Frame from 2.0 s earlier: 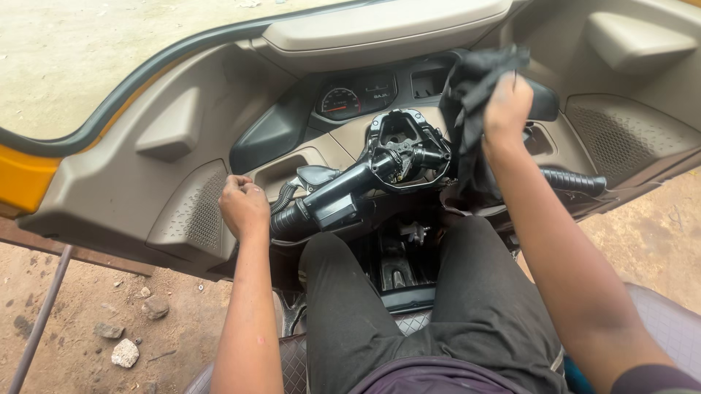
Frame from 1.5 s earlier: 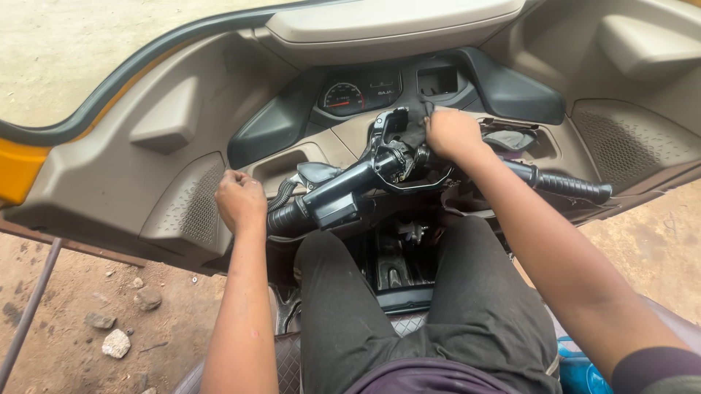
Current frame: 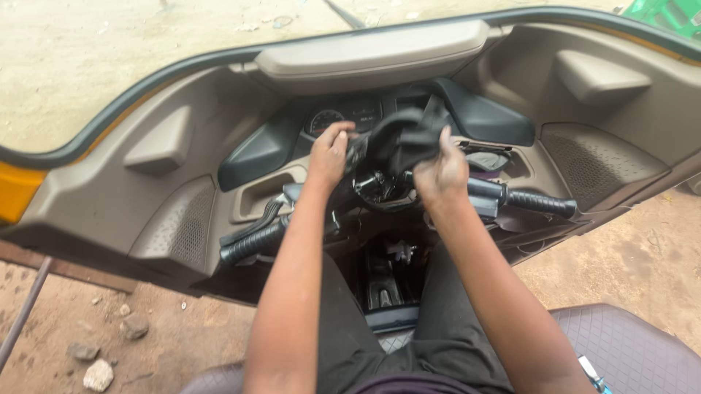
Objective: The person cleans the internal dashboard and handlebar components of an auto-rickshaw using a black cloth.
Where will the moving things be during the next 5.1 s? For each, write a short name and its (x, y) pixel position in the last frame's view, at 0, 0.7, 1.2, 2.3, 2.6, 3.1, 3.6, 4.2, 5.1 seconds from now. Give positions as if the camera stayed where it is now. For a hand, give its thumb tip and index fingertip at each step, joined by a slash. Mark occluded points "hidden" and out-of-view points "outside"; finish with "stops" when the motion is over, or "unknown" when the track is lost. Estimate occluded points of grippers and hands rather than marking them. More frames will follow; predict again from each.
black cloth: (403, 137) (384, 172) (487, 200) (441, 211) (406, 226) (433, 154) (406, 123) (453, 183) (418, 187)
left hand: (345, 133)/(353, 125) (316, 133)/(320, 121) (434, 219)/(435, 185) (397, 240)/(406, 209) (390, 253)/(393, 211) (316, 153)/(292, 131) (312, 160)/(295, 141) (311, 162)/(297, 144) (313, 165)/(303, 150)
right hand: (449, 133)/(429, 124) (417, 197)/(403, 202) (539, 169)/(507, 167) (488, 188)/(435, 176) (411, 227)/(407, 207) (441, 166)/(442, 158) (407, 117)/(408, 107) (464, 177)/(458, 165) (435, 184)/(437, 175)

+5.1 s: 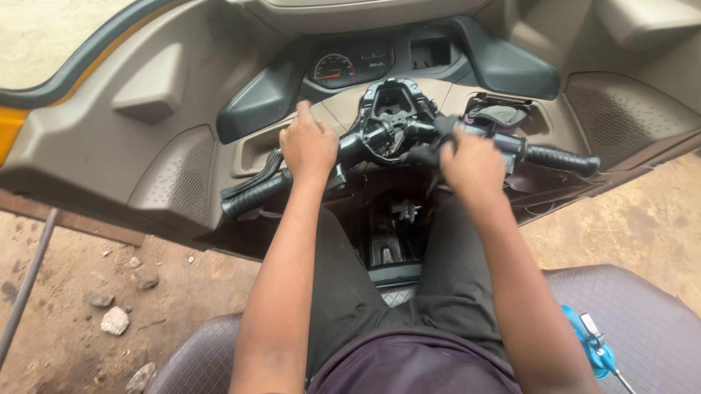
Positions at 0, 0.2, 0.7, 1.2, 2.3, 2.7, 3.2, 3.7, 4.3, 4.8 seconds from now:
black cloth: (432, 148) (444, 144) (414, 154) (394, 104) (430, 128) (386, 126) (413, 112) (424, 226) (408, 159) hidden
right hand: (451, 144)/(453, 135) (451, 132)/(441, 113) (424, 159)/(417, 146) (404, 128)/(399, 121) (454, 135)/(433, 118) (407, 130)/(383, 112) (433, 89)/(419, 73) (437, 212)/(421, 214) (402, 178)/(401, 153) (397, 165)/(400, 142)

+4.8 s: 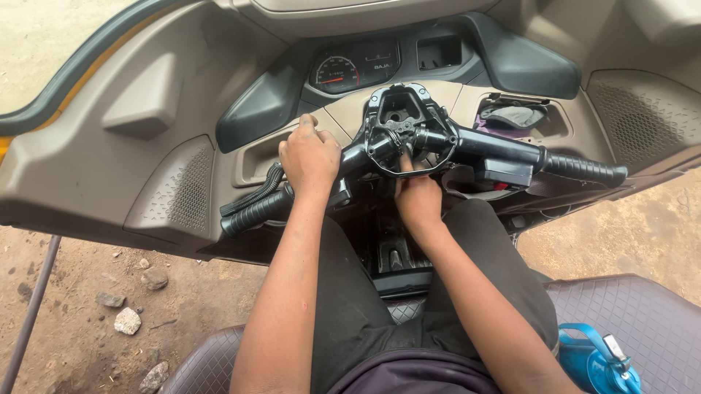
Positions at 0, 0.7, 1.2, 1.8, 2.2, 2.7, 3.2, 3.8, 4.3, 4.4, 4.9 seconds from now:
black cloth: hidden hidden hidden hidden hidden hidden (391, 195) (381, 200) (378, 204) (371, 214) (382, 193)
right hand: (401, 177)/(404, 152) (391, 173)/(407, 150) (387, 167)/(409, 144) (396, 174)/(408, 148) (385, 192)/(397, 187) (403, 174)/(409, 149) (390, 204)/(394, 178) (391, 200)/(395, 184) (381, 182)/(376, 175) (390, 197)/(382, 183) (388, 199)/(388, 178)

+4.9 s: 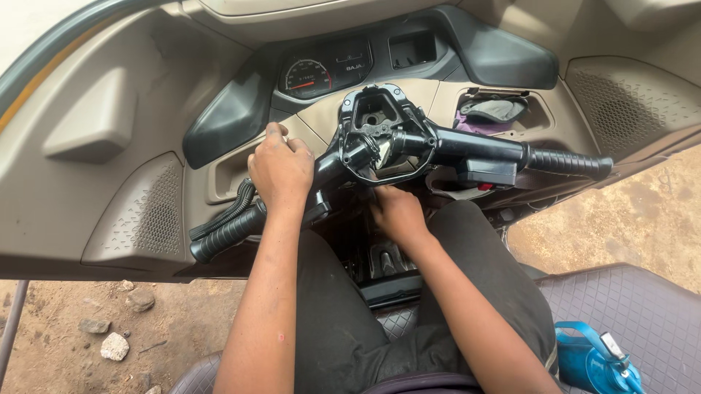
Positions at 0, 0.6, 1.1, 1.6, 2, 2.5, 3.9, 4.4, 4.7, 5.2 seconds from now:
black cloth: (367, 199) (365, 203) (397, 266) (414, 266) (407, 263) (393, 255) (404, 234) (401, 243) (380, 255) (403, 267)
left hand: (291, 142)/(284, 134) (293, 143)/(285, 135) (289, 142)/(284, 134) (353, 211)/(382, 202) (380, 254)/(378, 249) (384, 236)/(388, 219) (383, 198)/(383, 203) (377, 245)/(376, 228) (362, 262)/(364, 240) (396, 253)/(397, 248)
right hand: (373, 205)/(372, 184) (354, 206)/(362, 188) (417, 232)/(398, 228) (442, 235)/(408, 232) (441, 243)/(424, 225) (425, 252)/(420, 229) (498, 157)/(502, 140) (405, 212)/(401, 205) (392, 227)/(380, 217) (409, 224)/(390, 238)

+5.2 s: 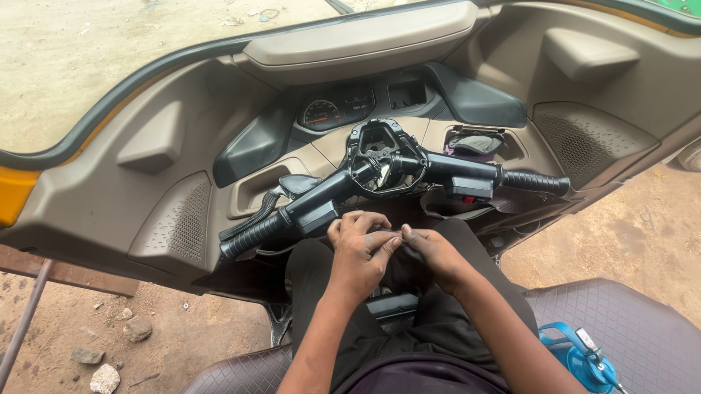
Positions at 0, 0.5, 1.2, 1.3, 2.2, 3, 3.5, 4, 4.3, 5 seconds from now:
black cloth: (403, 260) (382, 241) (412, 253) (413, 246) (395, 227) (386, 215) (399, 198) (388, 205) (384, 216) (394, 191)
left hand: (398, 241)/(399, 239) (378, 196)/(387, 201) (417, 249)/(399, 198) (430, 245)/(402, 194) (386, 208)/(386, 207) (297, 206)/(305, 196) (265, 212)/(263, 209) (257, 210)/(254, 197) (323, 181)/(327, 175) (358, 167)/(358, 162)
right hand: (407, 228)/(391, 243) (390, 236)/(383, 228) (405, 221)/(401, 214) (407, 220)/(401, 213) (479, 192)/(478, 186) (383, 200)/(388, 198) (384, 185)/(389, 193) (382, 196)/(387, 193) (377, 208)/(380, 201) (385, 178)/(390, 181)

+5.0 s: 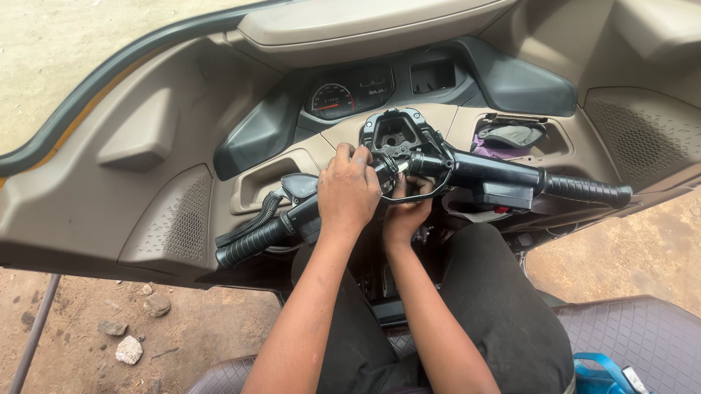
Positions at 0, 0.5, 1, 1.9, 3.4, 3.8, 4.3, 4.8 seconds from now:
black cloth: (411, 192) hidden hidden (404, 192) (414, 293) (414, 275) (454, 239) (393, 149)
left hand: (368, 169)/(368, 163) (366, 170)/(366, 163) (365, 171)/(363, 165) (362, 170)/(361, 165) (405, 273)/(403, 269) (393, 256)/(392, 255) (418, 233)/(418, 231) (277, 198)/(279, 193)
right hand: (400, 177)/(407, 180) (404, 162)/(410, 163) (398, 165)/(411, 160) (391, 185)/(406, 167) (417, 259)/(410, 258) (435, 248)/(428, 247) (489, 218)/(462, 187) (415, 176)/(401, 164)

